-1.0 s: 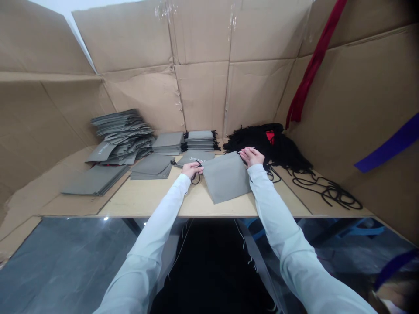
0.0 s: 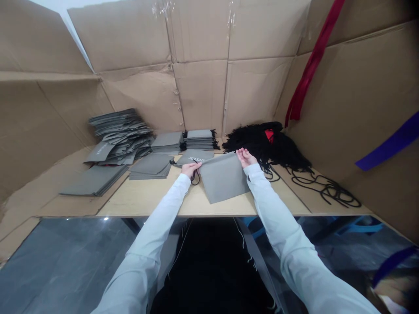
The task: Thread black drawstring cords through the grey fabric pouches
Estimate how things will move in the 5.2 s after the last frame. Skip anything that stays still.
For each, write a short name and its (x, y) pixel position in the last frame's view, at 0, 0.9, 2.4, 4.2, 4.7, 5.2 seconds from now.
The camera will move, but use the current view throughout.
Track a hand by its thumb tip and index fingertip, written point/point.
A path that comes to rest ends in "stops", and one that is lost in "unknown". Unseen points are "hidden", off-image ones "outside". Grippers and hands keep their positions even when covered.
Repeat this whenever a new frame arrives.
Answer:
grey fabric pouch: (224, 177) (219, 177) (208, 180) (199, 179) hidden hidden
black drawstring cord: (195, 176) (195, 179) (224, 163) (217, 161) (219, 159) (220, 158)
left hand: (202, 164)/(200, 168) (202, 167)/(198, 168) (191, 166)/(188, 164) (184, 167)/(183, 164) unknown
right hand: (242, 152)/(246, 151) (239, 150)/(242, 150) (254, 152)/(255, 152) (219, 157)/(219, 157) (223, 157)/(227, 157) (226, 157)/(229, 156)

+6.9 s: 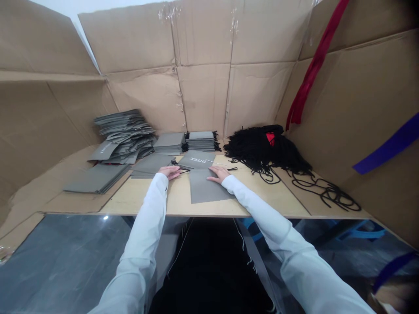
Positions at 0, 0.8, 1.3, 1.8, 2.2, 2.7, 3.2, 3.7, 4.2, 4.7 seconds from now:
grey fabric pouch: (209, 186) (210, 186) (210, 186) (212, 186) (212, 187) (211, 188) (207, 187) (206, 185) (207, 186) (218, 188)
left hand: (180, 169)/(178, 167) (173, 161)/(175, 167) (190, 175)/(191, 172) (187, 171)/(189, 172) (192, 170)/(189, 172) (190, 172)/(189, 172) (187, 170)/(186, 171) (186, 169)/(185, 170) (187, 170)/(185, 172) (181, 176)/(181, 170)
right hand: (208, 178)/(209, 168) (208, 178)/(210, 168) (208, 178)/(209, 168) (225, 170)/(226, 165) (228, 169)/(229, 166) (227, 167)/(227, 168) (229, 166)/(228, 167) (233, 164)/(233, 163) (235, 164)/(235, 162) (240, 165)/(239, 164)

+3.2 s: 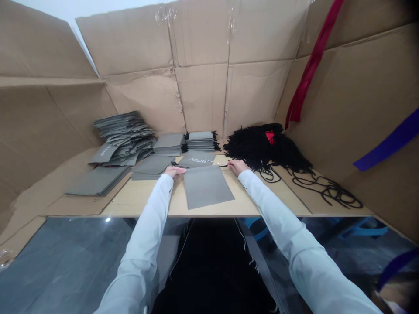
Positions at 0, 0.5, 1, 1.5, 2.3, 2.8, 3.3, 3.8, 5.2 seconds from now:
grey fabric pouch: (207, 187) (205, 186) (207, 187) (217, 188) (208, 182) (216, 188) (215, 194) (214, 190) (211, 181)
black drawstring cord: (223, 166) (225, 165) (227, 165) (233, 165) (229, 165) (228, 164) (230, 159) (226, 156) (212, 162)
left hand: (186, 171)/(186, 171) (186, 170)/(185, 170) (186, 171)/(185, 173) (181, 176)/(181, 171) (175, 170)/(178, 168) (226, 167)/(226, 162) (228, 160)/(236, 159) (226, 157)/(226, 155) (212, 160)/(212, 160)
right hand: (229, 165)/(228, 166) (232, 163)/(233, 163) (235, 163)/(235, 162) (239, 164)/(239, 163) (238, 165)/(237, 164) (233, 161)/(230, 161) (236, 155)/(233, 154) (226, 152)/(225, 153) (213, 159)/(212, 159)

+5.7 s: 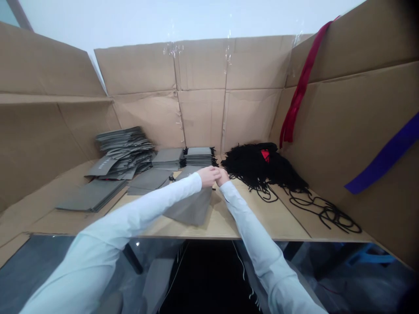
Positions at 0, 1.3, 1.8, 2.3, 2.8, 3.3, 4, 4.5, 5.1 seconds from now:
grey fabric pouch: (191, 207) (210, 185) (218, 181) (219, 176) (210, 169) (209, 172) (207, 161) (207, 164) (205, 170)
black drawstring cord: (215, 183) (211, 152) (216, 148) (208, 146) (200, 151) (199, 148) (201, 148) (200, 149) (201, 144)
left hand: (215, 171)/(217, 175) (211, 155)/(207, 151) (211, 153)/(218, 147) (207, 145)/(198, 142) (201, 150)/(195, 149) (196, 149)/(196, 144) (203, 152)/(203, 143) (202, 151)/(201, 143) (201, 144)/(199, 139)
right hand: (212, 173)/(209, 172) (212, 151)/(213, 151) (216, 147)/(214, 148) (210, 144)/(208, 146) (202, 151)/(202, 153) (202, 149)/(201, 150) (203, 149)/(206, 145) (203, 149)/(204, 146) (204, 145)/(203, 146)

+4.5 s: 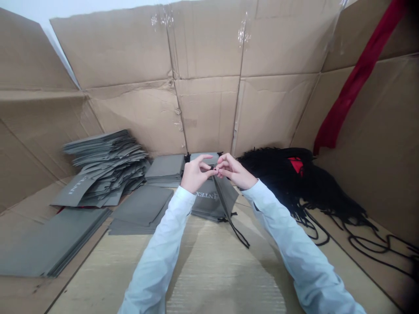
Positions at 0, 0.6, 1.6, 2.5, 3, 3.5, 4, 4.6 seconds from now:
grey fabric pouch: (227, 194) (226, 209) (225, 217) (232, 210) (232, 212) (232, 211) (232, 212) (235, 198)
black drawstring cord: (214, 168) (217, 163) (222, 166) stops
left hand: (218, 173)/(214, 158) (217, 165)/(212, 155) (218, 169)/(219, 164) (222, 170)/(221, 162) (222, 169)/(217, 164) (225, 170)/(221, 163) (225, 170)/(222, 169) (220, 166)/(219, 159)
right hand: (219, 170)/(220, 164) (221, 166)/(220, 166) (225, 171)/(226, 172) (227, 172)/(226, 173) (225, 169)/(222, 166) (226, 171)/(226, 168) (226, 169)/(226, 168) (228, 168)/(225, 166)

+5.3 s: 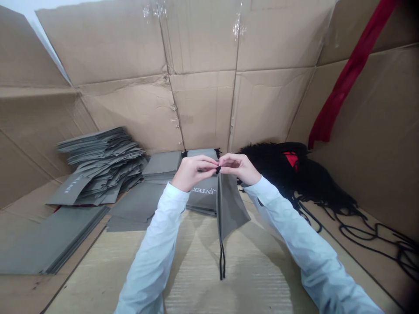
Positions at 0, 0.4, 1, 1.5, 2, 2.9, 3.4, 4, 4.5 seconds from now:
grey fabric pouch: (231, 207) (235, 209) (240, 213) (230, 204) (234, 209) (234, 195) (238, 213) (245, 227) (248, 242)
black drawstring cord: (218, 168) (219, 174) (220, 169) (221, 161) (220, 163) (217, 166) (219, 170) (216, 186) (215, 200)
left hand: (218, 173)/(221, 171) (217, 178)/(221, 176) (221, 170)/(218, 168) (220, 161)/(218, 160) (219, 162)/(217, 161) (218, 166)/(216, 166) (218, 168)/(216, 167) (216, 184)/(213, 180) (215, 197)/(213, 198)
right hand: (221, 172)/(220, 166) (222, 178)/(220, 172) (224, 171)/(220, 168) (225, 164)/(224, 158) (219, 168)/(219, 170) (218, 171)/(218, 170) (218, 177)/(219, 178) (216, 194)/(219, 194) (215, 206)/(221, 207)

